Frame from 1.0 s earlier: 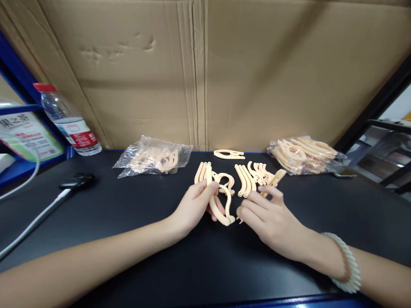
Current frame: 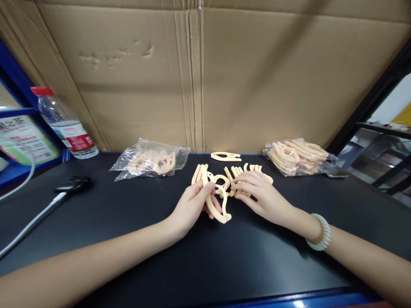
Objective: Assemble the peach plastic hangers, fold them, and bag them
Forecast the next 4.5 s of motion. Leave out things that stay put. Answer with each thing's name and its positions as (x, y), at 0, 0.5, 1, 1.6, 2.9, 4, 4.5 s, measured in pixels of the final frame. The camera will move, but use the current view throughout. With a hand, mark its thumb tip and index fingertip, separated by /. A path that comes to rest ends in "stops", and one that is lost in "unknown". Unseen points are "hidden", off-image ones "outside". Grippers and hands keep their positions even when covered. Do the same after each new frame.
peach plastic hanger arm: (211, 204) (210, 206) (210, 209) (206, 212) (213, 206) (199, 209) (212, 211)
small peach hanger extension piece: hidden hidden hidden (219, 181) (254, 218) (260, 171) hidden
peach plastic hanger hook: (224, 193) (224, 196) (222, 202) (231, 234) (214, 228) (220, 208) (240, 215)
left hand: (216, 181)/(215, 193) (215, 181)/(215, 194) (221, 184)/(220, 199) (221, 188)/(223, 197) (215, 201)/(221, 202) (214, 177)/(209, 188) (216, 181)/(210, 185)
right hand: (239, 194)/(232, 191) (238, 196)/(232, 195) (238, 219)/(218, 213) (239, 212)/(222, 192) (236, 205)/(237, 217) (268, 175)/(251, 174) (235, 235)/(229, 225)

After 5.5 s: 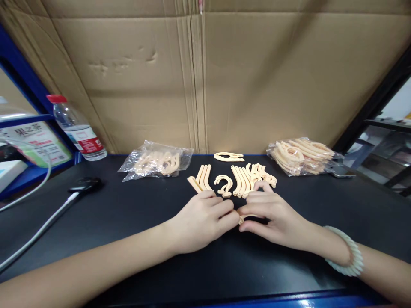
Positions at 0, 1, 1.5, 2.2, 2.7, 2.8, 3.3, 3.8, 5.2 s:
peach plastic hanger arm: (209, 200) (193, 178) (195, 171) stops
peach plastic hanger hook: (256, 214) (245, 177) (223, 185) (222, 170) stops
left hand: (236, 217)/(228, 221) (191, 193)/(200, 196) (199, 206)/(213, 191) (205, 214)/(216, 191) (207, 210)/(216, 187) (207, 209)/(216, 187) (209, 206)/(217, 184) (208, 199)/(215, 181) (226, 161)/(227, 156)
right hand: (239, 223)/(240, 223) (241, 188)/(238, 185) (222, 197)/(216, 194) (255, 184)/(245, 175) (258, 169)/(252, 165) (258, 167)/(253, 160) (236, 182)/(236, 176) (239, 181)/(234, 178) (246, 205)/(249, 204)

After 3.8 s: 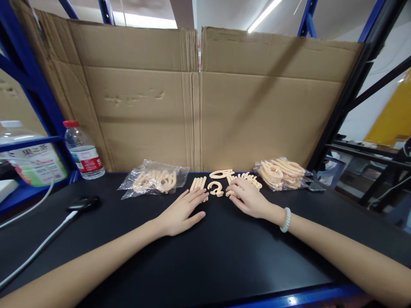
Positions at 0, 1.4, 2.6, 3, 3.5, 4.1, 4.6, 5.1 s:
peach folding plastic hanger: (222, 174) (223, 173) (222, 201) (219, 206) (215, 201) (214, 203) (210, 213) (202, 233)
small peach hanger extension piece: hidden hidden hidden hidden hidden (246, 186) (247, 204) (247, 221)
left hand: (204, 213)/(210, 196) (220, 179)/(220, 174) (210, 212)/(213, 204) (207, 206)/(211, 190) (206, 201)/(207, 196) (206, 203)/(209, 202) (213, 207)/(218, 206) (216, 214)/(216, 218)
right hand: (231, 196)/(227, 194) (238, 217)/(239, 216) (238, 186)/(237, 197) (230, 198)/(231, 202) (230, 201)/(232, 202) (231, 198)/(236, 195) (232, 203)/(226, 207) (230, 213)/(223, 214)

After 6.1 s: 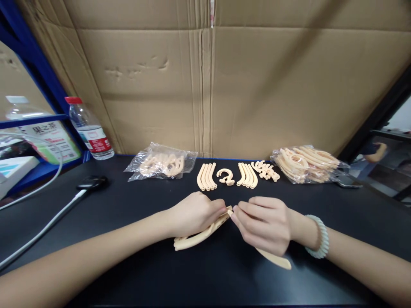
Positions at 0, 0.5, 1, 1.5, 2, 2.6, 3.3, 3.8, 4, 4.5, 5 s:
peach folding plastic hanger: (202, 231) (204, 206) (216, 203) (219, 207) (218, 197) (215, 197) (210, 192) (210, 192) (210, 193) (214, 199) (213, 203)
small peach hanger extension piece: (266, 253) (282, 148) (271, 164) hidden hidden hidden hidden hidden hidden hidden hidden
peach plastic hanger arm: hidden hidden hidden hidden (253, 191) (257, 190) (240, 172) (235, 171) (238, 170) stops
peach plastic hanger hook: hidden hidden hidden hidden (225, 191) (224, 190) (218, 186) (219, 186) (219, 186) (224, 200) (233, 206)
left hand: (225, 210)/(215, 221) (217, 180)/(219, 187) (217, 180)/(221, 181) (224, 189)/(226, 189) (223, 191)/(218, 184) (220, 186)/(220, 189) (213, 178)/(216, 185) (214, 179)/(215, 185) (213, 179)/(215, 185) (223, 188)/(222, 194) (223, 190)/(221, 192)
right hand: (237, 228)/(237, 227) (275, 161)/(271, 158) (266, 165)/(261, 163) (228, 221)/(227, 218) (235, 205)/(237, 210) (238, 203)/(240, 212) (245, 177)/(239, 179) (239, 181)/(234, 182) (238, 182)/(234, 183) (234, 206)/(220, 203) (235, 206)/(226, 204)

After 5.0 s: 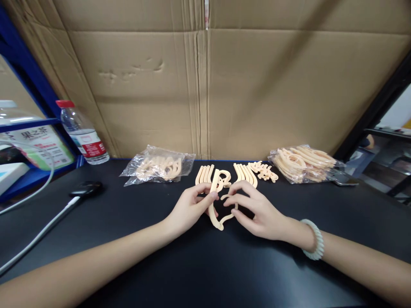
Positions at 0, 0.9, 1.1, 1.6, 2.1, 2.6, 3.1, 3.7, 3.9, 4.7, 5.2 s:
peach folding plastic hanger: (213, 207) (209, 209) (209, 210) (205, 216) (202, 216) (199, 216) (202, 208) (209, 207) (214, 203) (212, 200) (204, 195)
small peach hanger extension piece: hidden (247, 207) (252, 216) (252, 220) (243, 203) (274, 157) (271, 167) hidden hidden hidden hidden
peach plastic hanger hook: (232, 210) (225, 230) (224, 234) (214, 241) (210, 231) (215, 217) (224, 206) (233, 202) (239, 205) (242, 207) (245, 204)
left hand: (223, 194)/(220, 196) (220, 203)/(224, 190) (219, 204)/(225, 194) (218, 206)/(216, 212) (217, 201)/(214, 210) (215, 189)/(212, 196) (210, 181)/(206, 187) (212, 183)/(208, 186) (212, 189)/(205, 168) (218, 215)/(223, 218) (213, 213)/(221, 219)
right hand: (235, 210)/(225, 208) (233, 194)/(231, 199) (236, 201)/(229, 203) (229, 203)/(231, 217) (235, 203)/(238, 216) (276, 158)/(266, 158) (276, 169)/(262, 170) (230, 226)/(225, 217) (230, 223)/(230, 219) (229, 227)/(234, 221) (234, 209)/(235, 209)

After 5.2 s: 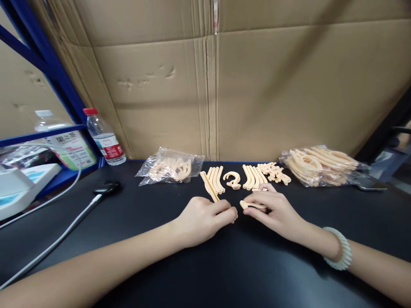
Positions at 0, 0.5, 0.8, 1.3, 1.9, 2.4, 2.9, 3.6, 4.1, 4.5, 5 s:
peach folding plastic hanger: (214, 195) (205, 180) (206, 179) (205, 168) stops
peach plastic hanger hook: (256, 205) (254, 203) (253, 197) (229, 176) (230, 168) (234, 165) stops
left hand: (223, 213)/(231, 219) (201, 192)/(209, 196) (206, 192)/(208, 193) (226, 212)/(226, 189) (228, 203)/(224, 179) (227, 197)/(223, 177) (225, 197)/(223, 177) (225, 196)/(225, 177) (217, 190)/(220, 170) (201, 177)/(206, 174) (201, 182)/(203, 180)
right hand: (244, 210)/(245, 209) (244, 210)/(245, 211) (246, 204)/(242, 203) (232, 182)/(230, 185) (232, 176)/(229, 176) (241, 192)/(244, 185) (245, 176)/(246, 170) (271, 172)/(261, 165) (266, 184)/(257, 183) (266, 186)/(260, 189) (266, 189)/(267, 194)

